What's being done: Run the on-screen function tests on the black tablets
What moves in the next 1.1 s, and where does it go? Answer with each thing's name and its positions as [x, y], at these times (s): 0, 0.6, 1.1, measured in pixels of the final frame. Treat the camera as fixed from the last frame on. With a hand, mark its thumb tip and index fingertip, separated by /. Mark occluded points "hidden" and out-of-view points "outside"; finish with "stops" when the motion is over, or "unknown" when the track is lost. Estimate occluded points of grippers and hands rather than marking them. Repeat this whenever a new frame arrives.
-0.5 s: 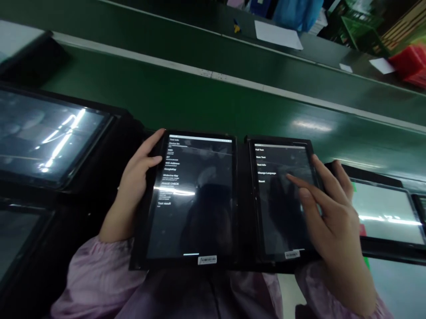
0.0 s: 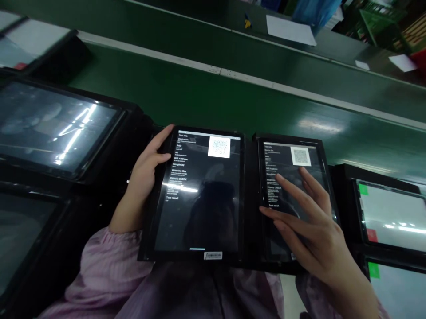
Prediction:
left hand: [172, 151]/[173, 125] [172, 157]/[178, 127] [195, 146]/[181, 122]
right hand: [278, 217]/[259, 209] [283, 226]/[267, 223] [312, 184]/[304, 169]

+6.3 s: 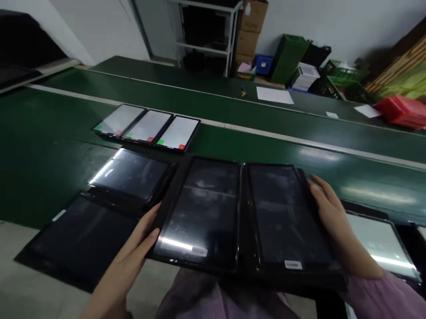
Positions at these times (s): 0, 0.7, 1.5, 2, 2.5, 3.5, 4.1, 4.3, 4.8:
left hand: [156, 223]/[158, 206] [236, 177]/[229, 162] [167, 211]/[173, 186] [182, 208]/[176, 184] [194, 191]/[184, 166] [186, 248]/[180, 206] [203, 221]/[176, 184] [186, 233]/[175, 193] [183, 232]/[174, 196]
right hand: [309, 185]/[303, 178] [286, 194]/[288, 182] [313, 221]/[302, 203] [312, 225]/[300, 216] [295, 239]/[283, 235] [307, 256]/[293, 245] [286, 253]/[274, 247] [275, 255]/[267, 252] [263, 254]/[253, 249]

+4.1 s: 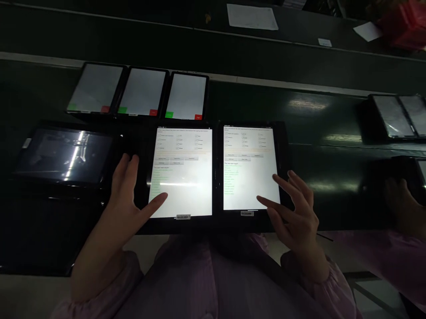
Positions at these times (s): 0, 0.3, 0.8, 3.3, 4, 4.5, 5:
left hand: [169, 188]/[129, 153] [158, 204]/[133, 163] [151, 203]/[132, 167] unknown
right hand: [269, 202]/[256, 199] [258, 207]/[248, 206] [243, 209]/[232, 206] [239, 176]/[229, 173] [272, 161]/[261, 159] [211, 168]/[203, 159] [198, 164]/[190, 159]

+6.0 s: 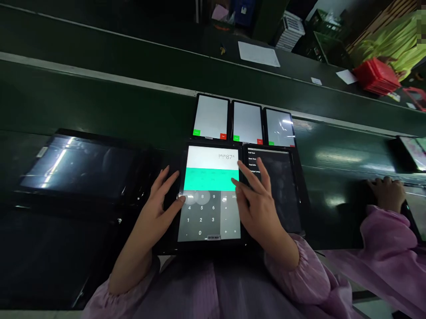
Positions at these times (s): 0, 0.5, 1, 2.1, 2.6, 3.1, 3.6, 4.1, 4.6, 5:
left hand: [183, 190]/[179, 171] [179, 189]/[178, 175] [190, 161]/[187, 148] [187, 160]/[187, 144] [187, 160]/[186, 145] [187, 159]/[186, 145] [187, 157]/[184, 142] [192, 159]/[188, 142] [183, 158]/[184, 142] [194, 165]/[184, 142]
right hand: [236, 187]/[224, 181] [268, 181]/[258, 169] [299, 180]/[289, 170] [246, 199]/[232, 194] [240, 186]/[228, 178] [278, 175]/[265, 166] [297, 176]/[284, 167] [294, 189]/[279, 184] [267, 203]/[258, 204] [286, 187]/[274, 187]

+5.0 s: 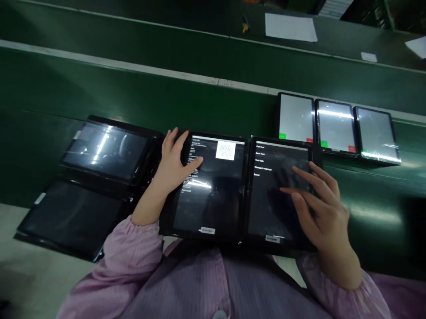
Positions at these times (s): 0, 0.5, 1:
left hand: [195, 156]/[188, 132] [185, 148]/[188, 131] unknown
right hand: [293, 191]/[279, 189] [293, 172]/[287, 158] [300, 174]/[286, 169]

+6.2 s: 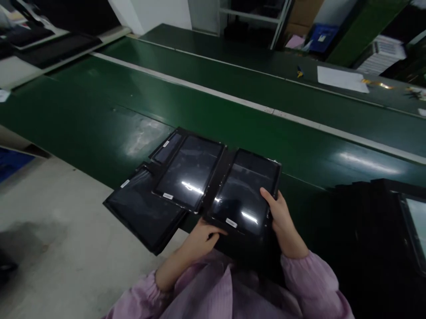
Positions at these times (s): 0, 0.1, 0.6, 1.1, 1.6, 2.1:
black tray holding two tablets: [216, 186] [242, 198] [271, 216] [271, 218] [269, 218] [266, 217]
left hand: [215, 231]/[219, 237] [203, 222]/[208, 230] [226, 192]/[227, 182] [269, 184]/[267, 168] [269, 185]/[266, 169] [216, 187]/[213, 175]
right hand: [259, 187]/[264, 187] [283, 201]/[286, 201] [314, 221]/[321, 214] [318, 215]/[324, 210] [317, 213]/[322, 206] [330, 230]/[319, 218]

